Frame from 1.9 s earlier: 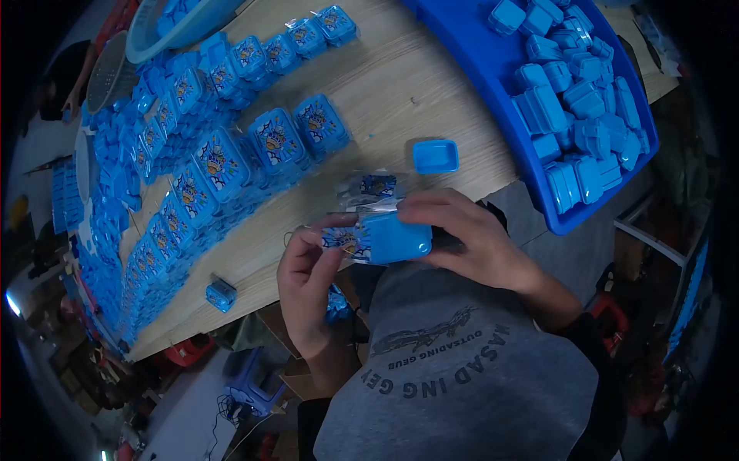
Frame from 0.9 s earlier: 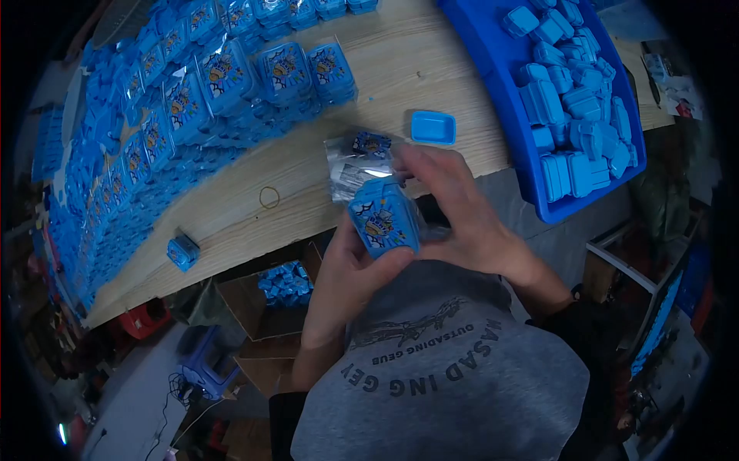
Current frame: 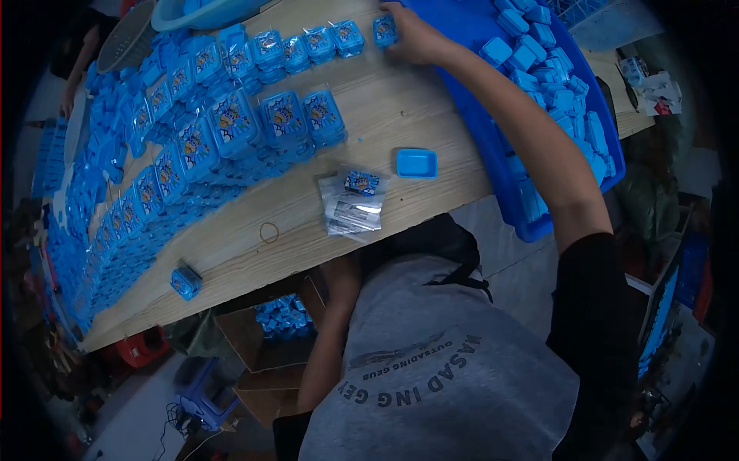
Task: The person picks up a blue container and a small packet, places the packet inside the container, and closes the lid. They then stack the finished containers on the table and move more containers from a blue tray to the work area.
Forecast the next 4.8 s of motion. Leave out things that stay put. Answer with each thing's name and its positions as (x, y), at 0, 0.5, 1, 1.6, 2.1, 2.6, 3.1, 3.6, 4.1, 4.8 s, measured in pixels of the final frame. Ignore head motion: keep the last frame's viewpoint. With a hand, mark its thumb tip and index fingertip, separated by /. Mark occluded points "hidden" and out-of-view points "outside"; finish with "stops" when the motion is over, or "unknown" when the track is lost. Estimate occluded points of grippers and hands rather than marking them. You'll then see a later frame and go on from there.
small blue lidded container: hidden hidden (506, 14) (366, 284) (350, 283) (357, 263) (363, 250) (389, 236) (384, 248) (378, 263)
clear packet with cartoon print: hidden hidden (276, 297) (322, 283) (318, 262) (310, 274) (318, 265) (322, 257) (323, 266) (315, 270)
left hand: (355, 249)/(343, 239) (343, 249)/(333, 248) (275, 309)/(275, 304) (308, 293)/(315, 294) (306, 260)/(297, 251) (305, 267)/(301, 260) (310, 265)/(313, 257) (295, 275)/(306, 256) (314, 277)/(320, 270) (300, 288)/(270, 253)
right hand: (386, 48)/(379, 7) (500, 35)/(474, 2) (512, 32)/(511, 4) (380, 304)/(339, 247) (372, 311)/(342, 259) (373, 284)/(357, 235) (380, 280)/(363, 217) (402, 269)/(395, 207) (407, 272)/(386, 225) (389, 298)/(381, 240)

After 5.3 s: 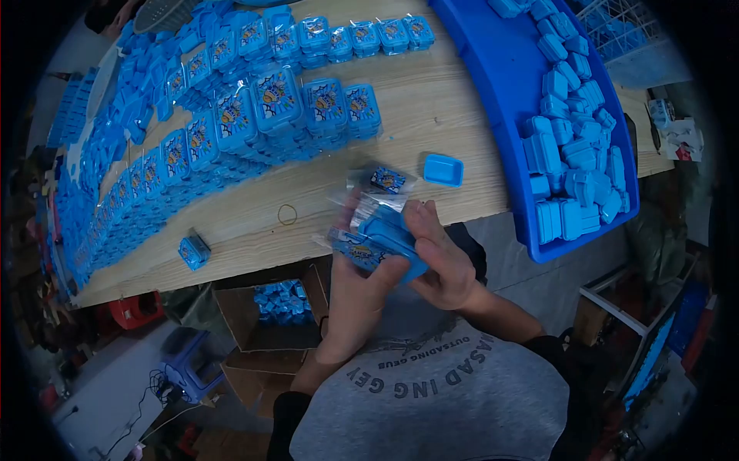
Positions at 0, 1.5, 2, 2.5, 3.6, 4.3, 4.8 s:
small blue lidded container: (387, 244) (344, 27) stops
clear packet with cartoon print: (364, 242) (345, 24) stops
small blue lidded container: hidden hidden hidden (499, 99) (388, 196) (384, 190) (412, 200)
clear packet with cartoon print: hidden hidden (368, 193) (364, 200) (357, 205) (359, 205) (340, 196)
left hand: (393, 251)/(354, 198) (358, 196)/(341, 196) (348, 189)/(343, 194) (349, 189)/(343, 189) (345, 185)/(338, 179) (355, 180)/(356, 184) (319, 192)/(324, 187)
right hand: (395, 275)/(409, 241) (342, 51)/(339, 2) (539, 69)/(560, 61) (506, 116)/(510, 64) (406, 206)/(405, 171) (396, 209)/(402, 161) (430, 223)/(439, 171)

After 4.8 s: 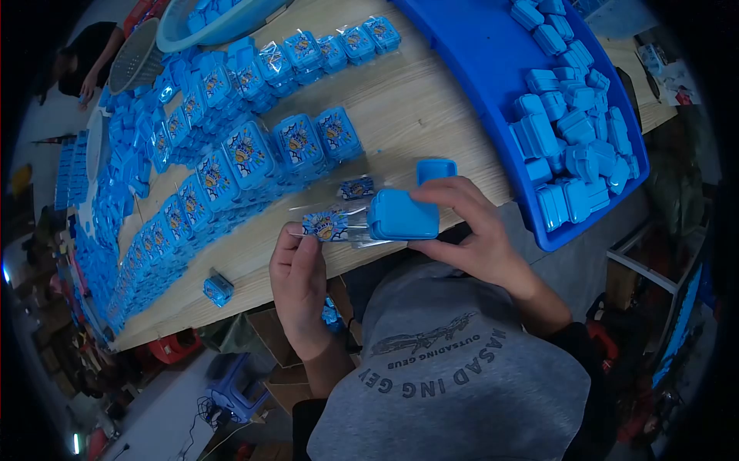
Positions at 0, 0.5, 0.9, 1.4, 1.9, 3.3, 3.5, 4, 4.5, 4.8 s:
small blue lidded container: (404, 216) (412, 228) (412, 246) (391, 242) (397, 246) (329, 37) stops
clear packet with cartoon print: (335, 225) (348, 243) (349, 257) (352, 241) (393, 254) (328, 35) stops
left hand: (307, 235)/(312, 229) (333, 264)/(329, 245) (340, 273)/(338, 247) (337, 267)/(291, 223) (415, 275)/(367, 210) (343, 218)/(342, 217) (345, 218)/(338, 218) (350, 217)/(344, 216) stops
right hand: (419, 243)/(416, 194) (427, 256)/(420, 208) (430, 266)/(417, 223) (408, 267)/(412, 220) (419, 266)/(396, 173) outside outside (598, 66)/(606, 63) (531, 89)/(532, 53) (515, 86)/(512, 62)

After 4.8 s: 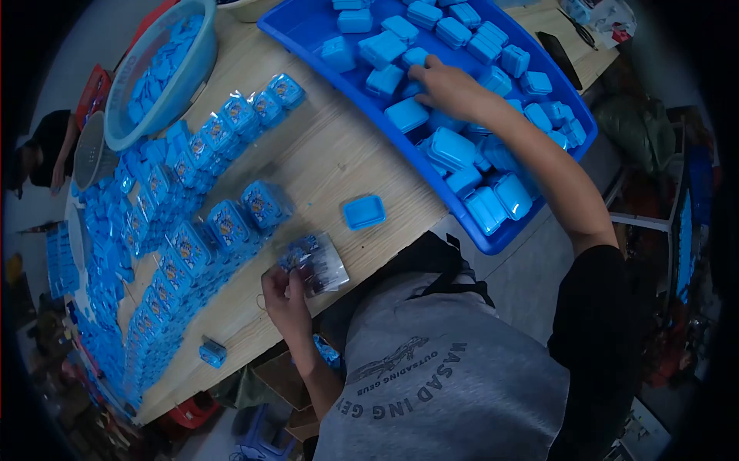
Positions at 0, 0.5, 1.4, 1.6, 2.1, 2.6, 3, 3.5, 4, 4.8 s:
small blue lidded container: (416, 88) (334, 272) (301, 284) (308, 286) (317, 293) (256, 87) stops
clear packet with cartoon print: (309, 267) (284, 286) (282, 291) (300, 290) (315, 297) (255, 85) stops
small blue lidded container: hidden hidden hidden hidden hidden hidden hidden (394, 33) (296, 273) (306, 267)
clear packet with cartoon print: hidden hidden hidden hidden hidden (317, 258) (298, 253) (296, 260) (291, 280) (274, 287)
left hand: (295, 270)/(292, 271) (266, 299)/(273, 286) (303, 296)/(279, 264) (330, 305)/(307, 269) (337, 315)/(330, 272) (301, 265)/(289, 266) (296, 262)/(290, 271) (280, 273)/(277, 280) (284, 276)/(280, 276) (285, 300)/(281, 285)
right hand: (418, 100)/(411, 76) (361, 290)/(334, 242) (340, 305)/(318, 287) (330, 304)/(299, 253) (340, 316)/(266, 264) (264, 114)/(240, 64) (303, 76)/(283, 38) (382, 46)/(377, 25) (332, 287)/(303, 272) (354, 288)/(322, 251)

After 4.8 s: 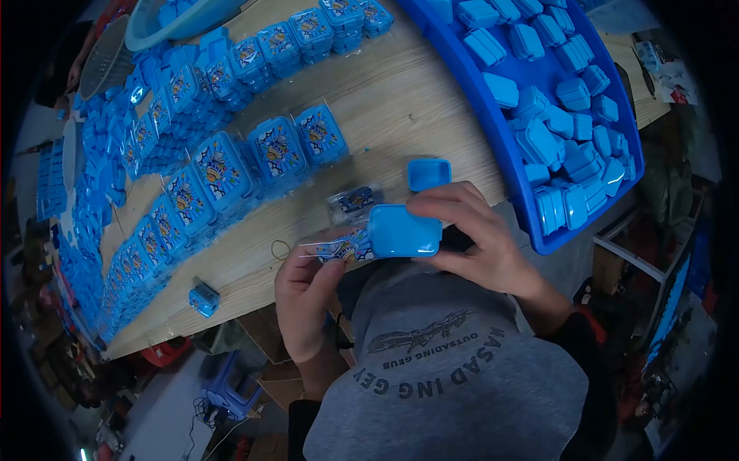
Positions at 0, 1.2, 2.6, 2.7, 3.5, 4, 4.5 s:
small blue lidded container: (405, 230) (398, 271) (209, 60) stops
clear packet with cartoon print: (344, 247) (393, 278) (206, 59) stops
small blue lidded container: hidden hidden (474, 16) outside (376, 221) (381, 211) (394, 234)
clear packet with cartoon print: hidden hidden (359, 218) (353, 212) (344, 227) (341, 218) (320, 241)
left hand: (340, 262)/(337, 241) (409, 305)/(388, 244) (323, 228)/(320, 228) (324, 228)/(323, 226) (319, 221)/(315, 218) (324, 232)/(329, 230) (292, 257)/(304, 234)
right hand: (427, 262)/(415, 212) (407, 306)/(377, 208) (487, 21)/outside (485, 7)/outside (386, 240)/(372, 200) (380, 235)/(387, 190) (412, 262)/(410, 195)

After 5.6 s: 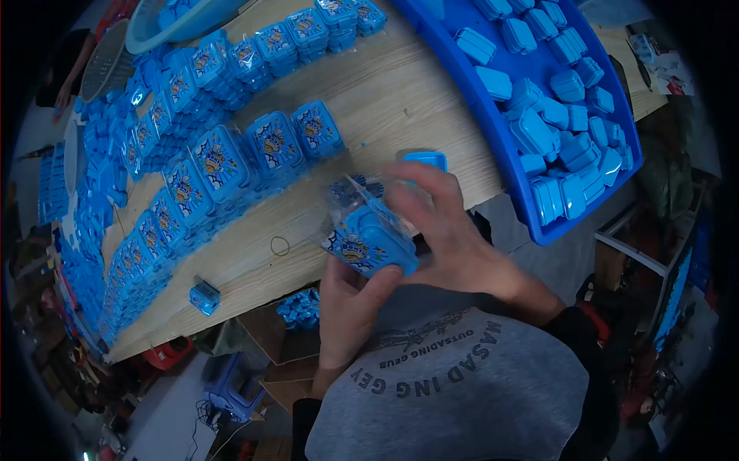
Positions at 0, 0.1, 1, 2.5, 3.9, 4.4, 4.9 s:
small blue lidded container: (376, 240) (388, 249) (238, 39) stops
clear packet with cartoon print: (360, 236) (378, 251) (235, 37) stops
small blue lidded container: hidden hidden hidden (364, 212) (382, 249) (351, 228) (384, 249)
clear packet with cartoon print: hidden hidden (361, 207) (343, 225) (336, 253) (336, 236) (383, 256)
left hand: (392, 272)/(363, 224) (410, 284)/(381, 230) (348, 212)/(323, 208) (333, 208)/(326, 206) (334, 270)/(292, 240) (373, 258)/(352, 221) (408, 296)/(383, 232)
right hand: (384, 265)/(382, 189) (395, 275)/(375, 179) (240, 75)/outside (386, 230)/(367, 182) (413, 269)/(402, 214) (376, 270)/(376, 228) (394, 287)/(365, 186)

